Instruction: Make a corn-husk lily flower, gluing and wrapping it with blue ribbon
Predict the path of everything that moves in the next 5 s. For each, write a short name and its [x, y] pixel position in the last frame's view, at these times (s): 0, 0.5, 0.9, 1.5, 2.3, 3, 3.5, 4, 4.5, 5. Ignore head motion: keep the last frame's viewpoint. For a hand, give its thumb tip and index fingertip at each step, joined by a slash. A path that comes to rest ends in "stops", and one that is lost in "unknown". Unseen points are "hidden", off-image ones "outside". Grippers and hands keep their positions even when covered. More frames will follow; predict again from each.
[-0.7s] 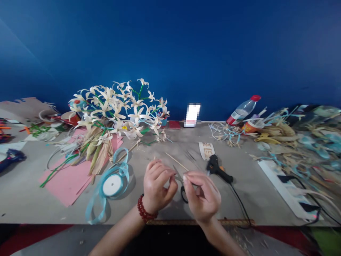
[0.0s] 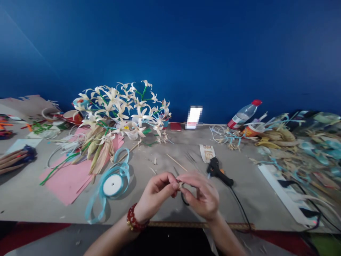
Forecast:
small corn-husk petal: [180, 185] [180, 190] [180, 191] [180, 194] [181, 196] [181, 199] [179, 199] [178, 200] [175, 199] [171, 196]
left hand: [178, 182]/[176, 189] [179, 189]/[176, 195] [178, 192]/[175, 200] [177, 194]/[176, 202] [178, 199]/[179, 205] [173, 205]/[181, 208] [172, 203]/[179, 205] [174, 204]/[176, 208] [171, 199]/[172, 207] [169, 194]/[169, 202]
right hand: [183, 186]/[180, 181] [186, 189]/[180, 191] [190, 185]/[185, 184] [197, 178]/[194, 180] [193, 184]/[192, 183] [194, 186]/[188, 185] [183, 198]/[179, 196] [184, 198]/[178, 199] [182, 199]/[178, 195] [178, 195]/[175, 196]

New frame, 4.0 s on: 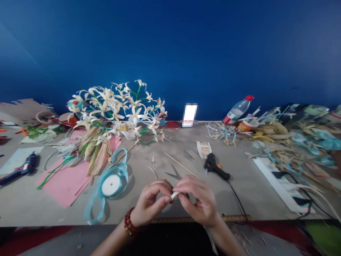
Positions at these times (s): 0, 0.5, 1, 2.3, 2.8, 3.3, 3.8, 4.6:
small corn-husk petal: [174, 195] [171, 194] [168, 192] [172, 183] [176, 182] [176, 180] [178, 178] [177, 184]
left hand: [170, 199]/[173, 203] [168, 194]/[170, 202] [166, 190]/[166, 198] [168, 185]/[171, 186] [160, 177]/[163, 181] [174, 181]/[177, 186] [170, 185]/[173, 183] [178, 184]/[176, 187]
right hand: [181, 193]/[174, 193] [179, 194]/[174, 190] [174, 190]/[172, 191] [175, 186]/[174, 188] [182, 182]/[179, 185] [181, 183]/[177, 185] [185, 181]/[183, 184] [180, 179]/[179, 179]

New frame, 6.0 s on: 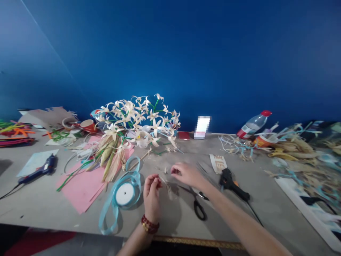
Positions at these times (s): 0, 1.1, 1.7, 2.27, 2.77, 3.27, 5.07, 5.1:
small corn-husk petal: [164, 181] [158, 182] [154, 190] [164, 192] hidden hidden hidden hidden
thin curved corn-husk petal: [169, 191] hidden [156, 191] hidden hidden hidden hidden hidden
whole dried corn husk: hidden hidden hidden hidden hidden hidden [71, 182] [72, 190]
left hand: [157, 180]/[157, 177] [155, 182]/[157, 182] [150, 185]/[151, 184] [161, 202]/[161, 204] [125, 207]/[124, 212] [174, 200]/[175, 201] [97, 189]/[106, 193] [97, 197]/[109, 199]
right hand: [173, 175]/[172, 176] [167, 168]/[164, 167] [164, 196]/[160, 199] [170, 195]/[173, 197] [174, 198]/[177, 203] [183, 200]/[184, 202] [183, 202]/[186, 211] [183, 202]/[185, 211]

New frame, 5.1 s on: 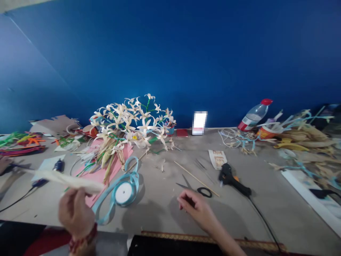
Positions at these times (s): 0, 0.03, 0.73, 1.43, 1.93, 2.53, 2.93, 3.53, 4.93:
whole dried corn husk: [69, 182] [71, 189] [171, 189] [170, 188] [172, 185] [174, 186] [172, 186] [294, 180] hidden
long narrow corn-husk strip: hidden hidden hidden hidden hidden hidden hidden [145, 190] [191, 212]
left hand: [94, 188]/[104, 191] [94, 195]/[106, 196] [174, 199]/[174, 198] [174, 197]/[175, 198] [171, 195]/[171, 201] [171, 191]/[171, 197] [172, 194]/[171, 199] [143, 188]/[139, 197] [189, 211]/[186, 222]
right hand: [177, 198]/[180, 206] [176, 198]/[179, 206] [172, 202]/[180, 205] [177, 199]/[179, 204] [179, 196]/[180, 202] [180, 194]/[180, 199] [180, 196]/[181, 201] [292, 194]/[296, 211] [192, 215]/[189, 208]

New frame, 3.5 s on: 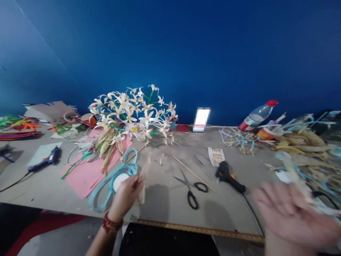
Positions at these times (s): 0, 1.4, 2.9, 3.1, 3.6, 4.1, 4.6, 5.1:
long narrow corn-husk strip: [143, 181] [188, 205] [193, 163] [191, 166] [188, 168] [185, 181] [190, 173] [186, 172]
wooden skewer: [194, 174] [194, 174] [183, 173] [183, 175] [181, 178] [193, 186] [184, 180] [184, 183]
left hand: [141, 180]/[137, 188] [186, 204]/[183, 213] [180, 173]/[179, 174] [179, 175]/[179, 177] [178, 176]/[177, 182] [178, 176]/[176, 181] [181, 179]/[182, 182] [180, 182]/[180, 184]
right hand: [292, 194]/[293, 210] [189, 207]/[186, 201] [182, 175]/[182, 181] [181, 173]/[183, 184] [179, 175]/[181, 186] [192, 182]/[195, 197] [183, 180]/[180, 188] [182, 180]/[182, 191]

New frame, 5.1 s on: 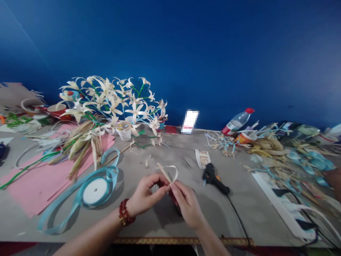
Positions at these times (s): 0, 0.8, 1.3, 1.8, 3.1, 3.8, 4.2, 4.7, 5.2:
long narrow corn-husk strip: [175, 175] [173, 191] [171, 183] [178, 189] [177, 192] [176, 199] [175, 199] [174, 172] [172, 178]
wooden skewer: [173, 187] [178, 198] [174, 193] [175, 193] [182, 196] [183, 200] [182, 202] [198, 180] [193, 189]
left hand: [169, 186]/[169, 189] [169, 188]/[167, 194] [168, 189]/[168, 194] [169, 188]/[167, 192] [168, 188]/[170, 188] [171, 200]/[172, 199] [172, 198]/[170, 200] [166, 177]/[163, 180] [168, 179]/[166, 181]
right hand: [171, 184]/[170, 197] [175, 192]/[177, 210] [173, 188]/[173, 207] [173, 191]/[171, 204] [180, 191]/[180, 211] [181, 195]/[181, 218] [179, 197]/[182, 221] [194, 181]/[190, 180] [172, 183]/[169, 184]

